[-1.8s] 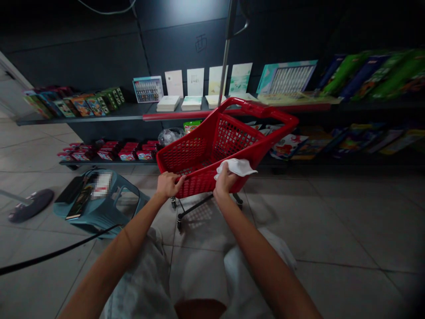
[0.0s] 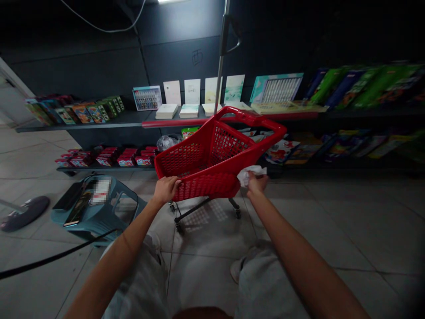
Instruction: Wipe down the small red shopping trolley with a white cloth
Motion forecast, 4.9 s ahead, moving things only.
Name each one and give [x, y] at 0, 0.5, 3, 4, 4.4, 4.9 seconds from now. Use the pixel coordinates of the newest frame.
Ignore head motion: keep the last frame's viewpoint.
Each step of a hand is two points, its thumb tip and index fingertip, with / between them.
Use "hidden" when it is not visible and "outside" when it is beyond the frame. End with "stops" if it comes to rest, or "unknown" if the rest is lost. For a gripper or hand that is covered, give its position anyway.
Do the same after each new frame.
white cloth: [251, 175] [197, 189] [251, 182] [260, 167] [249, 168] [264, 167]
left hand: [180, 180]/[180, 182] [180, 180]/[179, 184] [182, 180]/[187, 174] [174, 172]/[176, 171] [181, 175]/[184, 166] [191, 173]/[191, 164]
right hand: [245, 172]/[255, 171] [195, 189]/[199, 185] [249, 177]/[252, 178] [253, 164]/[262, 160] [243, 166]/[249, 160] [255, 166]/[263, 162]

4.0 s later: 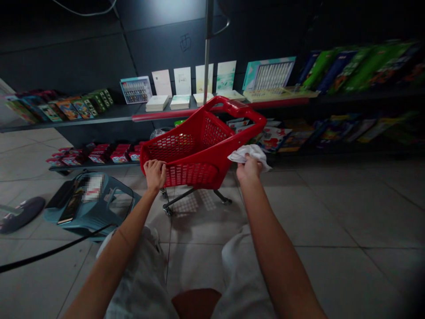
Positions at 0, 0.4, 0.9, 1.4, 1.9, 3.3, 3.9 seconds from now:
small red shopping trolley: [198, 153] [197, 154] [196, 155] [196, 156] [191, 157] [186, 158] [186, 159]
white cloth: [249, 156] [238, 158] [253, 156] [242, 157] [238, 158] [223, 131] [219, 135]
left hand: [165, 166]/[167, 165] [172, 169]/[175, 160] [182, 166]/[182, 157] [183, 167]/[182, 160] [177, 168]/[176, 162] [169, 166]/[167, 165] [165, 167]/[164, 165]
right hand: [243, 153]/[251, 149] [233, 157]/[239, 150] [245, 156]/[253, 151] [234, 158]/[238, 153] [231, 158]/[235, 154] [222, 137]/[220, 136] [221, 140]/[221, 138]

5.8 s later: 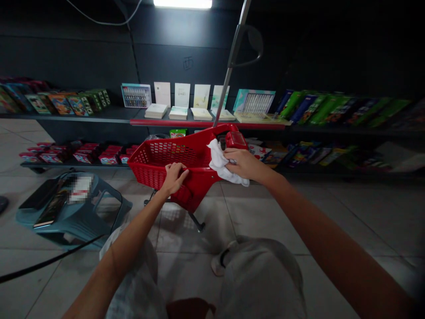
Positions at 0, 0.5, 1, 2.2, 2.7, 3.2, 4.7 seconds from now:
small red shopping trolley: [187, 168] [185, 169] [179, 169] [177, 164] stops
white cloth: [223, 163] [229, 157] [231, 141] [204, 146] [215, 133] [203, 140] [177, 156]
left hand: [187, 170]/[186, 172] [182, 168]/[181, 172] [170, 164]/[167, 172] [180, 185]/[176, 176] [180, 185]/[173, 177] [178, 186]/[170, 178] [165, 180]/[163, 172]
right hand: [226, 164]/[227, 168] [234, 156]/[235, 161] [238, 144]/[230, 132] [210, 152]/[206, 147] [213, 137]/[215, 133] [192, 150]/[190, 150] [195, 166]/[181, 163]

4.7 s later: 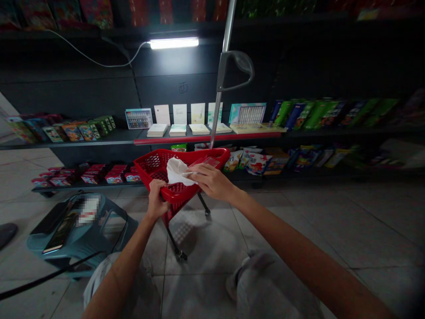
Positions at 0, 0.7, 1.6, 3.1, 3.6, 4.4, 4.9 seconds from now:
small red shopping trolley: [179, 182] [181, 180] hidden [184, 181] [182, 181] [168, 184] [169, 185]
white cloth: [179, 172] [214, 151] [208, 159] [232, 130] [218, 161] [195, 164] [179, 179]
right hand: [196, 180]/[183, 178] [221, 155]/[214, 154] [213, 160]/[209, 161] [241, 127]/[243, 116] [223, 158]/[221, 158] [203, 150]/[194, 156] [184, 167]/[188, 178]

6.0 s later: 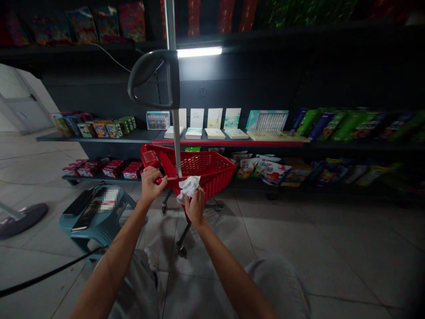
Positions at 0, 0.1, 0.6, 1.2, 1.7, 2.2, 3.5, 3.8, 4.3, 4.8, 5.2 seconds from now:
small red shopping trolley: [190, 177] [190, 176] [192, 176] [194, 176] [195, 177] [189, 180] [181, 182] [179, 184] [180, 182] stops
white cloth: [189, 188] [189, 187] [192, 204] [192, 206] [182, 167] [180, 173] [223, 180] [223, 181] [227, 178] [231, 179] [227, 179]
left hand: [167, 175]/[161, 182] [166, 175]/[161, 181] [166, 173]/[160, 180] [165, 173]/[159, 179] [160, 172]/[158, 179] [139, 169]/[145, 171] [147, 178]/[124, 173] [170, 187]/[170, 176] [162, 185]/[154, 175] [144, 181]/[144, 179] [168, 188]/[157, 179]
right hand: [186, 194]/[189, 189] [186, 194]/[190, 190] [189, 209]/[192, 206] [193, 203]/[198, 199] [179, 171]/[178, 170] [182, 178]/[181, 176] [225, 184]/[223, 181] [224, 185]/[222, 182] [229, 183]/[227, 182] [230, 181]/[234, 176] [218, 184]/[221, 180]

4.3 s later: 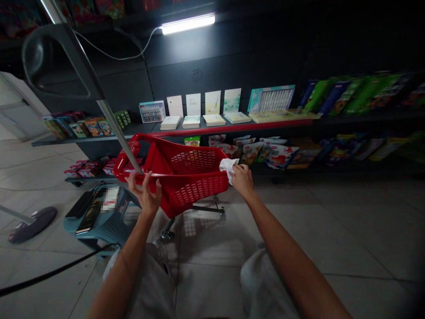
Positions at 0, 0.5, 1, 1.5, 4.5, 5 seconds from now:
small red shopping trolley: [178, 177] [179, 178] [182, 176] [186, 172] [181, 173] [176, 173]
white cloth: [228, 167] [233, 168] [228, 168] [184, 190] [208, 188] [184, 198]
left hand: [158, 182]/[149, 172] [140, 179]/[141, 177] [167, 184]/[154, 176] [173, 183]/[163, 179] [169, 183]/[156, 174] [170, 188]/[149, 182]
right hand: [231, 172]/[229, 171] [232, 170]/[236, 165] [219, 174]/[222, 170] [182, 198]/[179, 191] [201, 183]/[202, 183] [183, 195]/[186, 193]

